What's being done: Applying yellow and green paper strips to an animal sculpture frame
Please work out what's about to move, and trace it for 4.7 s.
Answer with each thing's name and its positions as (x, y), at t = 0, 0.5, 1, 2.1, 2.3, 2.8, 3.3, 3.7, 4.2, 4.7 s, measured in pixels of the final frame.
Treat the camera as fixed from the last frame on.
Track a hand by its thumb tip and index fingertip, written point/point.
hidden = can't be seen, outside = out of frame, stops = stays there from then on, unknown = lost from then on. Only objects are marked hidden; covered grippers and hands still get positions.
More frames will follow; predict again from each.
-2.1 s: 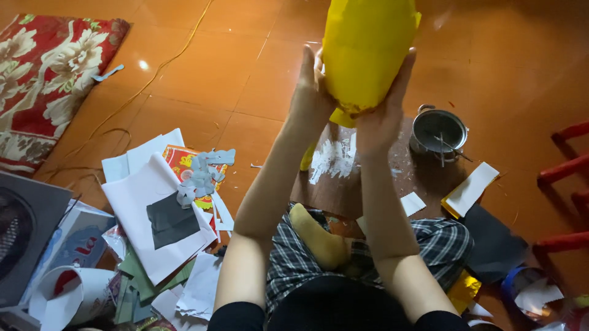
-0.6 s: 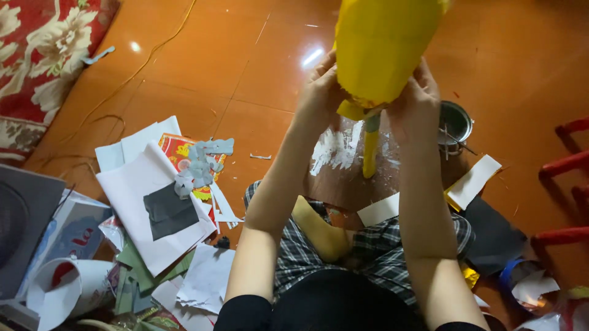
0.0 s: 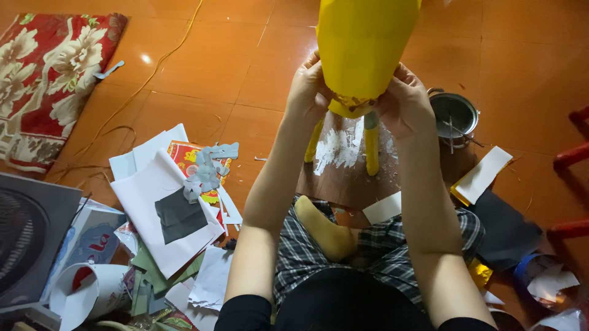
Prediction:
left hand: (329, 55)/(331, 49) (330, 50)/(331, 47) (334, 50)/(335, 47) (335, 50)/(330, 40) (333, 50)/(328, 36) (301, 43)/(328, 26) (293, 38)/(335, 18) (298, 36)/(336, 24) (307, 44)/(330, 25) (349, 68)/(327, 29)
right hand: (392, 72)/(382, 61) (394, 65)/(385, 63) (389, 64)/(379, 58) (414, 59)/(397, 29) (417, 58)/(391, 31) (421, 52)/(392, 30) (422, 53)/(391, 30) (424, 55)/(391, 30) (431, 40)/(412, 20) (374, 31)/outside

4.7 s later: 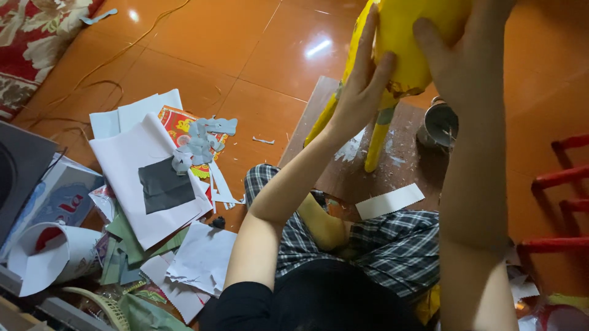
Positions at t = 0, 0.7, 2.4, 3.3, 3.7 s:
yellow and green paper horse sculpture: (400, 55) (400, 61) (349, 65) (331, 72) (341, 94)
left hand: (390, 60)/(373, 15) (381, 59)/(363, 13) (339, 151)/(342, 148) (340, 94)/(334, 88) (302, 103)/(306, 111)

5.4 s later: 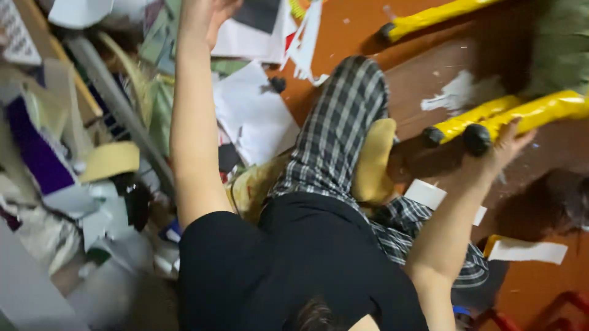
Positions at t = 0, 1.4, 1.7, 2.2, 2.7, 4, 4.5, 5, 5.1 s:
yellow and green paper horse sculpture: (557, 55) outside stops
small white paper sheet: (253, 109) (261, 90) (357, 157) (365, 189) (375, 189) (380, 185) (437, 191) (436, 179) (437, 176)
right hand: (519, 120)/(535, 117) (441, 168)/(441, 161) (362, 149)/(383, 123) (384, 170)/(384, 159) (388, 174)/(387, 160) (407, 167)/(409, 163) (467, 186)/(456, 189) (446, 161)/(469, 156) (459, 158)/(469, 158)

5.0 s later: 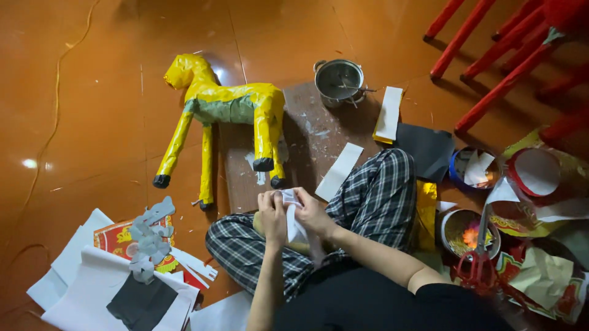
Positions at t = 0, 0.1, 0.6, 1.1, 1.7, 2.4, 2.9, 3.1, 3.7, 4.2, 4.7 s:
yellow and green paper horse sculpture: (230, 104) (230, 104) (230, 104) (230, 104) (224, 106) (225, 169) (216, 174) (215, 174) (209, 176) (211, 179) (213, 180)
small white paper sheet: (295, 217) (293, 216) (278, 209) (250, 250) (254, 255) (231, 215) (269, 183) (272, 190) hidden hidden (272, 188)
left hand: (278, 195)/(282, 197) (275, 198)/(281, 200) (264, 196)/(265, 192) (252, 240)/(248, 236) (258, 241)/(251, 243) (237, 205)/(237, 205) (276, 181)/(267, 181) (272, 196)/(269, 186) (276, 195)/(270, 197) (271, 193)/(271, 184) (269, 191)/(265, 195)
right hand: (282, 209)/(281, 193) (280, 201)/(283, 192) (269, 196)/(268, 186) (288, 170)/(284, 164) (259, 164)/(238, 147) (290, 165)/(286, 143) (291, 167)/(286, 145) (294, 169)/(288, 146) (301, 175)/(293, 151) (314, 180)/(302, 155) (321, 179)/(307, 152)

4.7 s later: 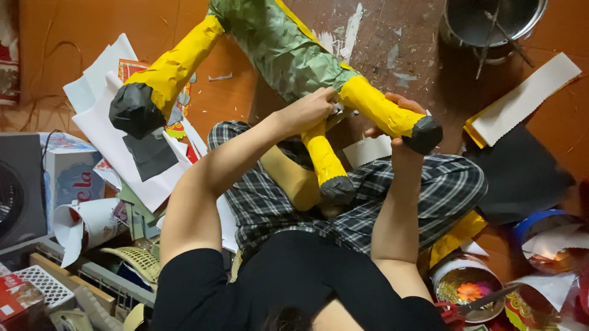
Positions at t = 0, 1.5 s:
yellow and green paper horse sculpture: (281, 51) (304, 65)
left hand: (332, 110)/(325, 113) (239, 65)/(237, 46)
right hand: (395, 149)/(406, 101) (433, 95)/(456, 76)

